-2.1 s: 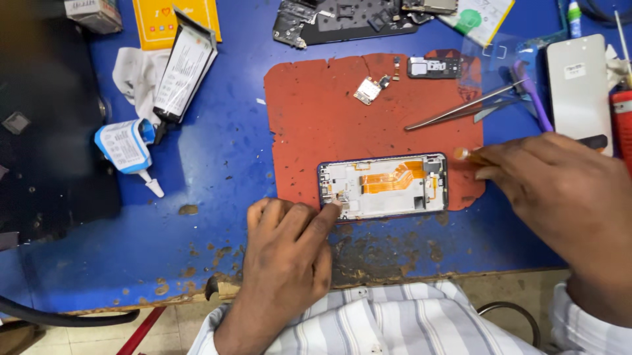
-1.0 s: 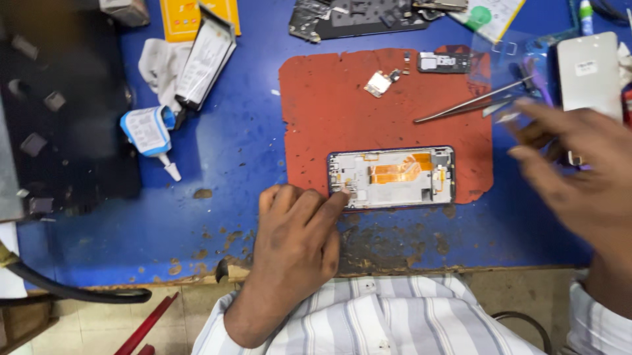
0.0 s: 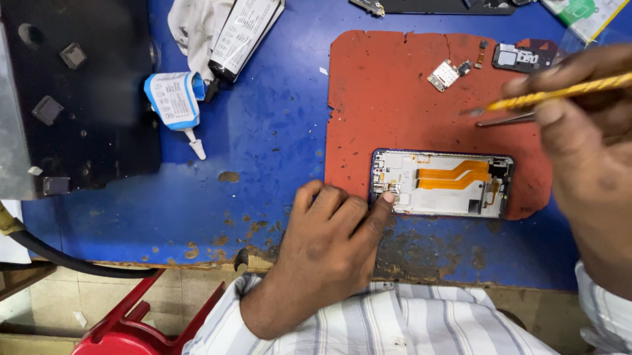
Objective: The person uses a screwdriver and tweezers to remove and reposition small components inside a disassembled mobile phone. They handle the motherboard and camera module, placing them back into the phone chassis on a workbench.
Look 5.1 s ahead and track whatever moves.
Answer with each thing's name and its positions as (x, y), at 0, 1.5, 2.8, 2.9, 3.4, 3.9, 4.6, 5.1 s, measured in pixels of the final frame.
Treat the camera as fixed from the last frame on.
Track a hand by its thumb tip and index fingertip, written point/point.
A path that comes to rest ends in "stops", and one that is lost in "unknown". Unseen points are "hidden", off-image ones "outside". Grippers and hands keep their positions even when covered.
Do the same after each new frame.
gold precision screwdriver: (563, 93) (446, 183) (489, 126) (473, 148) (460, 159) stops
left hand: (369, 235)/(388, 195) (357, 224)/(377, 187) (363, 228)/(374, 192) (365, 232)/(375, 193) stops
right hand: (544, 99)/(550, 91) (424, 191)/(435, 175) (470, 136)/(508, 104) (457, 153)/(495, 119) (446, 169)/(480, 131) (444, 171)/(477, 135) (445, 174)/(478, 135) (447, 170)/(483, 132)

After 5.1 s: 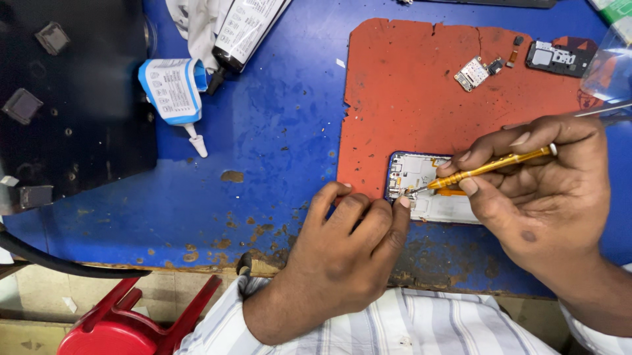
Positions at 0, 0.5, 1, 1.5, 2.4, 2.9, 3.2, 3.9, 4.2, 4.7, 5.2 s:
gold precision screwdriver: (486, 168) (504, 175) (491, 196) (480, 211) (484, 214) (476, 220) (479, 219) (472, 210) (456, 212) hidden hidden
left hand: (389, 243)/(401, 201) (393, 229)/(400, 203) (405, 229)/(404, 219) (406, 228)/(402, 219) (405, 226)/(396, 219) (407, 227)/(400, 218) (414, 236)/(400, 214) (401, 240)/(416, 198) (402, 239)/(416, 199) (399, 240)/(412, 202) (397, 244)/(410, 217)
right hand: (476, 178)/(523, 141) (491, 182)/(549, 146) (474, 212)/(527, 180) (477, 222)/(539, 194) (480, 222)/(541, 201) (466, 231)/(515, 215) (475, 230)/(529, 207) (464, 219)/(493, 209) (452, 222)/(481, 222) (442, 230)/(449, 216) (429, 234)/(426, 214)

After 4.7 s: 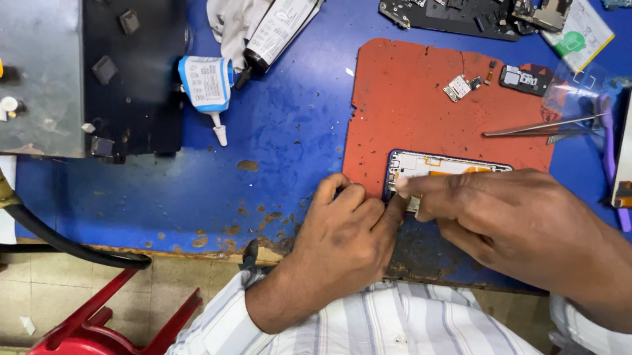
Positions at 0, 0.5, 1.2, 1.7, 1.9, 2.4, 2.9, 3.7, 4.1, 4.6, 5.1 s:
gold precision screwdriver: hidden hidden hidden hidden hidden hidden (534, 97) (484, 59) (488, 177) (461, 197) (462, 200)
left hand: (389, 224)/(401, 188) (388, 228)/(400, 202) (385, 227)/(397, 210) (387, 227)/(400, 201) (387, 228)/(400, 199) (387, 228)/(399, 204) (389, 242)/(406, 216) (374, 216)/(389, 194) (385, 204)/(383, 188) (392, 207)/(386, 191) (390, 205)/(381, 201)
right hand: (427, 214)/(433, 201) (416, 215)/(414, 196) (412, 215)/(415, 196) (418, 220)/(409, 196) (415, 216)/(411, 195) (413, 212)/(408, 192) (510, 101)/(557, 85) (470, 72)/(511, 61) (491, 178)/(551, 172) (468, 210)/(520, 192) (467, 213)/(518, 198)

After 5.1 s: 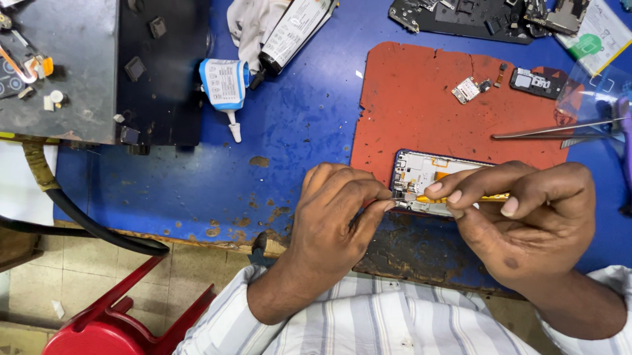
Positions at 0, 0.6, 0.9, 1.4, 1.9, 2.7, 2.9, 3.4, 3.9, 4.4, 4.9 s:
gold precision screwdriver: (462, 199) (456, 200) (453, 201) (466, 206) (455, 216) (433, 218) (430, 215) (472, 173) (526, 119) (598, 47) (549, 6)
left hand: (391, 203)/(382, 198) (386, 203)/(381, 198) (387, 203)/(382, 199) (396, 218)/(395, 186) (396, 204)/(401, 179) stops
right hand: (468, 212)/(518, 198) (454, 214)/(498, 203) (450, 214)/(493, 202) (459, 213)/(496, 194) (444, 221)/(475, 218) (432, 235)/(452, 221) (436, 233)/(454, 232) (430, 233)/(439, 220) (421, 236)/(421, 216) (547, 75)/(609, 39) (529, 23)/outside

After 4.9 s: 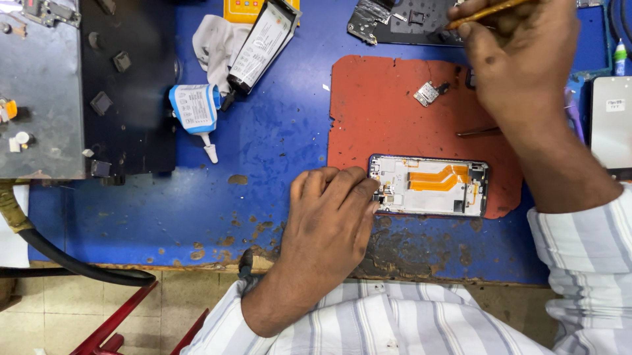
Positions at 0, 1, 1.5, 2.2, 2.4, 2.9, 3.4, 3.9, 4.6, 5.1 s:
gold precision screwdriver: (489, 12) (438, 169) (447, 180) (437, 196) (431, 199) (437, 197) (435, 203) (427, 208) (395, 209) hidden
right hand: (475, 28)/(496, 6) (424, 183)/(456, 152) (434, 193)/(472, 166) (426, 207)/(465, 188) (419, 208)/(457, 190) (418, 208)/(455, 182) (428, 210)/(455, 197) (420, 212)/(446, 203) (409, 232)/(416, 212) (399, 223)/(409, 203)

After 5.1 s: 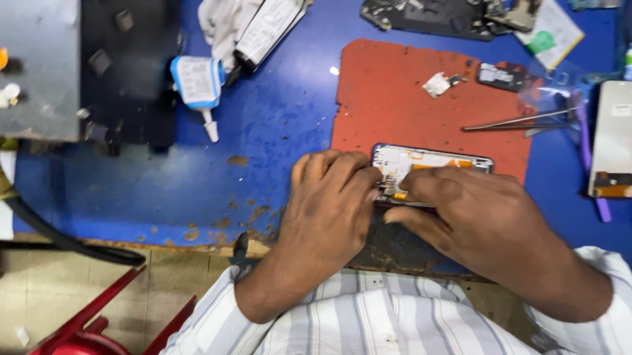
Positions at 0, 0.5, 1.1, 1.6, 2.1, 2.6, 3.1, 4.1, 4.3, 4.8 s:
gold precision screwdriver: hidden hidden hidden hidden (549, 141) (510, 147) (486, 158) (468, 150) (470, 146) (474, 138)
left hand: (372, 195)/(377, 174) (370, 197)/(376, 174) (368, 196)/(375, 173) (370, 195)/(376, 174) (371, 195)/(376, 176) (365, 191)/(374, 174) (373, 146)/(391, 130) (396, 153)/(401, 149) (400, 153)/(404, 148) (402, 155)/(406, 146)
right hand: (398, 215)/(409, 196) (409, 229)/(397, 214) (397, 219)/(395, 205) (399, 221)/(395, 202) (472, 162)/(482, 137) (495, 136)/(493, 125) (478, 158)/(471, 138) (469, 161)/(469, 140) (471, 161)/(472, 138) (479, 154)/(475, 128)

